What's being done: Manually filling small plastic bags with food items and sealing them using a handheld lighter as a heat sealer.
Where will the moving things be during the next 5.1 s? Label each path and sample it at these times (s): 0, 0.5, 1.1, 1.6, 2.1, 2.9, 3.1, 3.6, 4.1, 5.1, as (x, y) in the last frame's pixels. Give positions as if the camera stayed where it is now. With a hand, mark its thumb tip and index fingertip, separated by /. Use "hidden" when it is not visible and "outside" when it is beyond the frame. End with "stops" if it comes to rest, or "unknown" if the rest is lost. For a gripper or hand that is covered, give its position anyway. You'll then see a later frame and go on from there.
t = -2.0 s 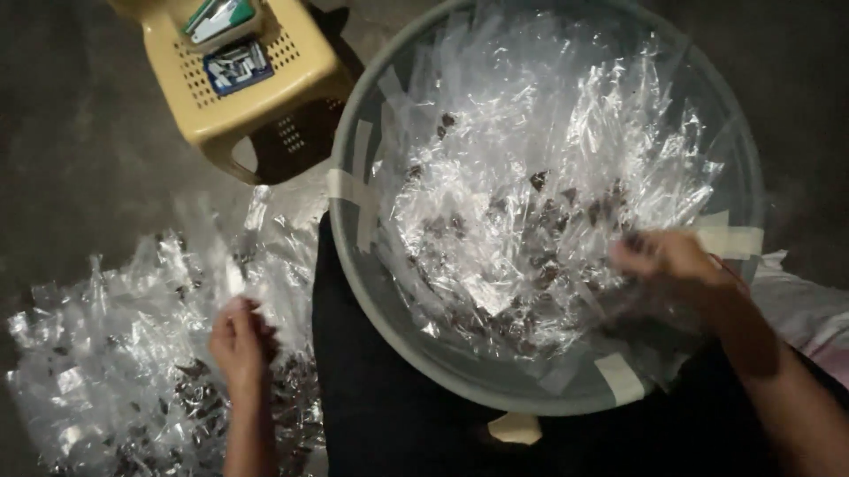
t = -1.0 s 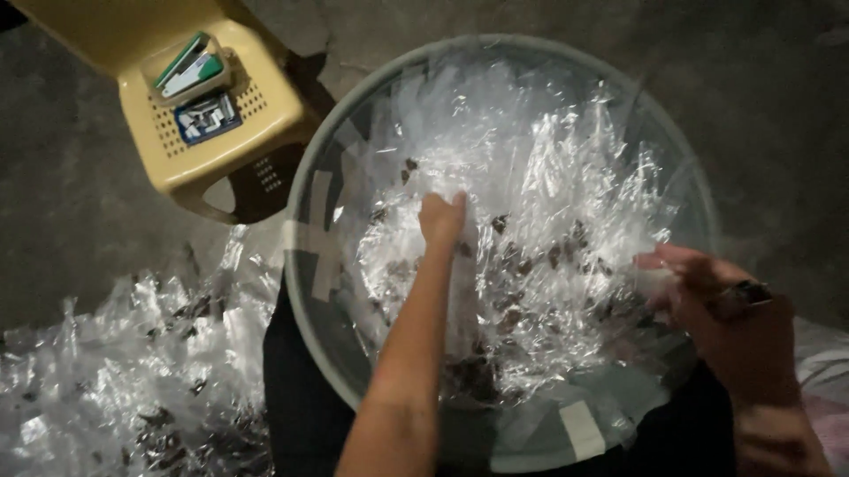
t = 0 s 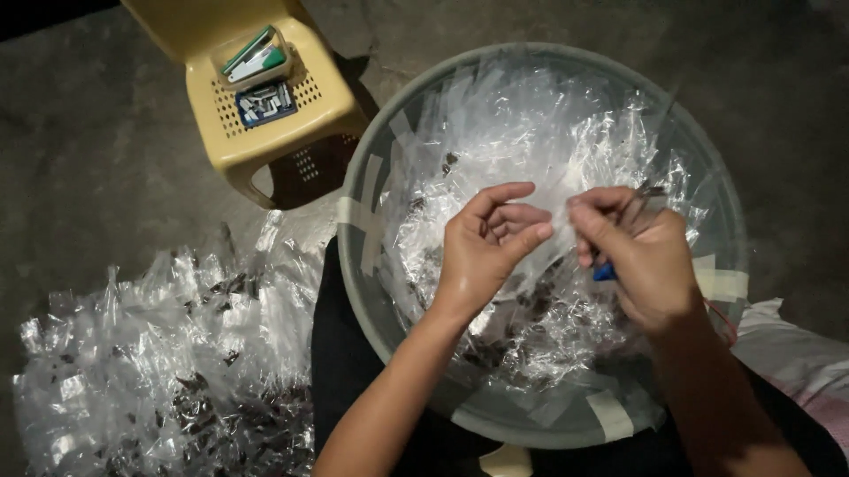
blue and silver stapler: (629, 228) (639, 216) (643, 218) (794, 246) (688, 228) (654, 209) (580, 233) (603, 219) (523, 271) (650, 259)
bunch of small clear filled bags: (554, 245) (552, 240) (558, 259) (635, 239) (602, 238) (561, 250) (530, 255) (541, 296) (245, 326) hidden
left hand: (546, 236)/(530, 190) (541, 253)/(530, 201) (552, 258)/(551, 212) (479, 228)/(472, 210) (516, 208)/(516, 205) (553, 249)/(557, 287) (525, 240)/(528, 271) (521, 329)/(520, 347) (263, 359)/(252, 358) (439, 246)/(418, 256)
right hand: (579, 218)/(576, 209) (585, 220)/(580, 208) (584, 243)/(582, 237) (709, 249)/(721, 230) (629, 223)/(630, 218) (612, 180)/(614, 155) (557, 210)/(546, 190) (604, 165)/(584, 216) (509, 281)/(522, 257) (626, 262)/(617, 253)

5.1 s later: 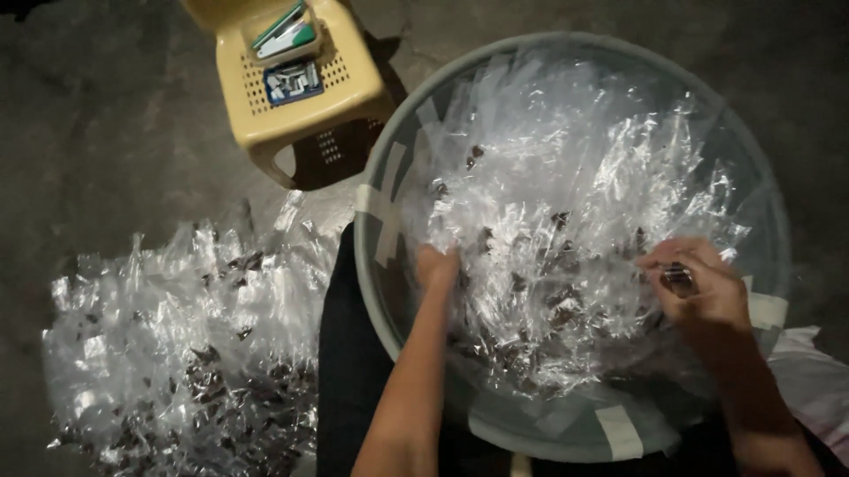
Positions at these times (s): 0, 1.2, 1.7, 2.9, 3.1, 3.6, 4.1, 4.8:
blue and silver stapler: (678, 278) (645, 265) (640, 270) outside (789, 291) (804, 282) (755, 287) (741, 277)
bunch of small clear filled bags: (618, 278) (567, 270) (573, 289) (706, 248) (681, 265) (683, 266) (659, 275) (645, 266)
left hand: (454, 244)/(432, 252) (561, 242)/(544, 241) (500, 254)/(489, 255) (514, 219)/(517, 212) (522, 198)/(520, 192) (514, 188)/(516, 185) (510, 173)/(511, 169) (542, 175)/(542, 162)
right hand: (651, 279)/(642, 269) (607, 257)/(601, 251) (605, 280)/(604, 302) (793, 271)/(794, 257) (741, 273)/(735, 261) (727, 270)/(732, 245) (693, 279)/(696, 269) (677, 270)/(677, 270)

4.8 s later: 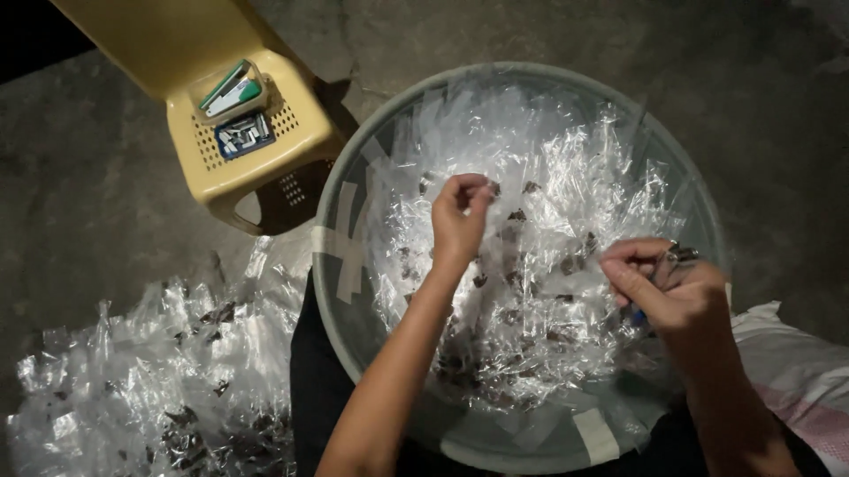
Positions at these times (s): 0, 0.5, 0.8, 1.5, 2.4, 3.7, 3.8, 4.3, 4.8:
blue and silver stapler: (666, 272) (627, 255) (623, 261) (641, 254) (760, 278) (613, 279) (606, 279) (597, 274) (580, 279)
bunch of small clear filled bags: (584, 272) (547, 257) (545, 273) (551, 269) (610, 265) (540, 302) (535, 304) (518, 311) (506, 326)
left hand: (486, 195)/(485, 183) (546, 254)/(527, 225) (548, 272)/(531, 249) (526, 259)/(540, 252) (465, 207)/(420, 171) (508, 285)/(442, 201) (516, 297)/(447, 212) (506, 304)/(428, 224) (490, 315)/(423, 245)
right hand: (612, 271)/(612, 271) (576, 261)/(567, 226) (580, 264)/(571, 241) (587, 268)/(574, 229) (667, 275)/(676, 268) (560, 301)/(547, 246) (551, 303)/(537, 251) (542, 296)/(529, 269) (533, 304)/(514, 272)

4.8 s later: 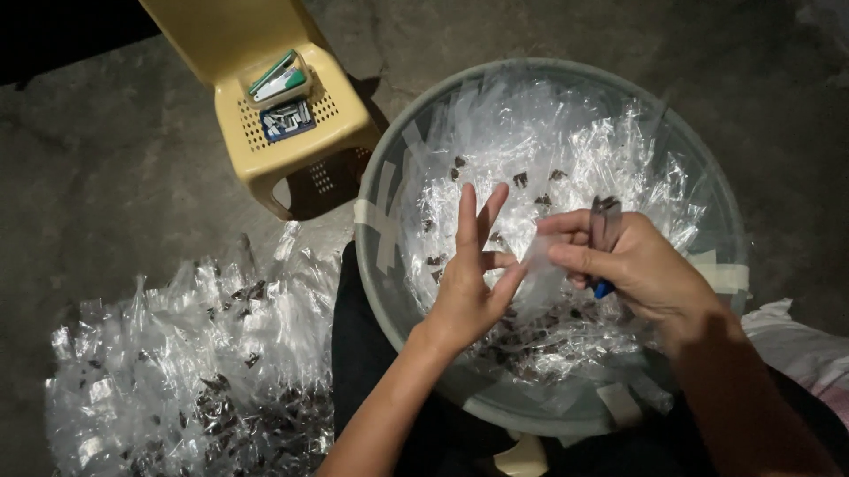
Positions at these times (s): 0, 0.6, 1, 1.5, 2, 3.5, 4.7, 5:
blue and silver stapler: (605, 236) (596, 237) (611, 229) (551, 231) (659, 200) (643, 218) (604, 219) (601, 217)
bunch of small clear filled bags: (536, 276) (528, 283) (524, 286) (522, 292) (234, 294) hidden hidden hidden
bunch of small clear filled bags: hidden hidden hidden hidden hidden (568, 237) (536, 230) (537, 231)
left hand: (521, 266)/(469, 190) (510, 287)/(528, 235) (526, 274)/(539, 307) (530, 294)/(537, 319) (256, 318)/(257, 319) (473, 178)/(470, 154) (532, 223)/(536, 225) (528, 224)/(530, 236)
right hand: (561, 258)/(542, 233) (553, 260)/(548, 248) (575, 204)/(578, 185) (529, 201)/(525, 250) (634, 197)/(638, 200) (599, 229)/(592, 215) (561, 221)/(557, 210) (556, 222)/(550, 200)

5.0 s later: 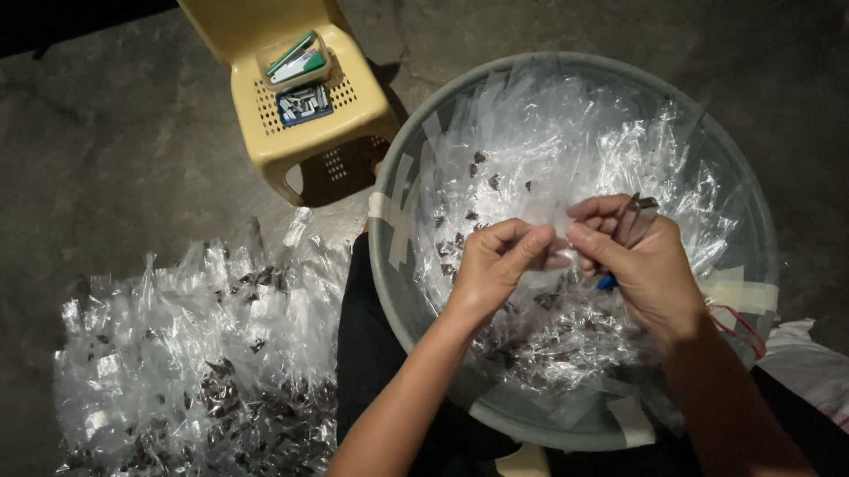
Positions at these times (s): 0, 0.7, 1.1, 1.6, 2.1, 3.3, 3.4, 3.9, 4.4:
blue and silver stapler: (627, 235) (639, 233) (632, 237) (631, 243) (838, 281) (690, 257) (682, 254) (664, 260) (660, 228)
bunch of small clear filled bags: (557, 245) (558, 249) (558, 255) (568, 263) (730, 268) (607, 270) (602, 272) (579, 287) (555, 265)
left hand: (547, 238)/(549, 250) (549, 244)/(555, 247) (558, 254)/(557, 271) (566, 260)/(579, 269) (549, 273)/(565, 244) (595, 260)/(589, 251) (593, 266)/(585, 257) (569, 285)/(575, 275) (555, 271)/(563, 296)
right hand: (578, 237)/(573, 213) (589, 232)/(585, 219) (586, 242)/(576, 204) (588, 246)/(576, 223) (820, 252)/(808, 248) (636, 268)/(622, 239) (630, 262)/(616, 257) (610, 271)/(598, 257) (618, 204)/(628, 172)

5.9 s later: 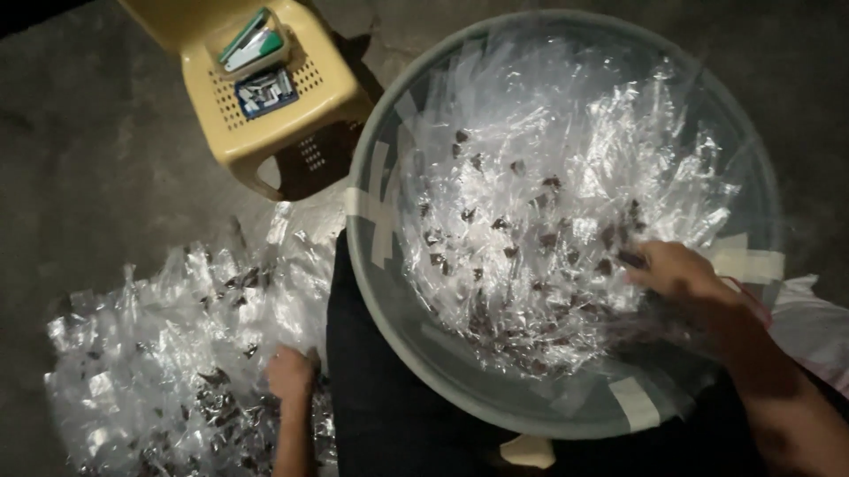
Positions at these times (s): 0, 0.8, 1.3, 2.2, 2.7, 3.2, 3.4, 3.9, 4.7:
blue and silver stapler: (634, 261) (623, 234) (645, 196) (639, 222) (702, 232) (676, 236) (665, 230) (655, 231) (625, 230)
bunch of small clear filled bags: hidden (593, 230) (567, 223) (572, 263) (600, 245) (593, 243) (580, 234) (562, 248) (545, 244)
left hand: (312, 350)/(288, 355) (472, 188)/(470, 182) (558, 254)/(553, 219) (557, 280)/(573, 250) (456, 195)/(415, 185) (495, 175)/(502, 160) (533, 204)/(530, 186) (543, 244)/(545, 234) (546, 240)/(546, 238)
right hand: (632, 279)/(633, 259) (611, 245)/(613, 221) (609, 167)/(602, 170) (591, 234)/(586, 228) (642, 259)/(641, 248) (626, 245)/(620, 243) (611, 243)/(596, 209) (596, 241)/(596, 233) (570, 256)/(568, 243)

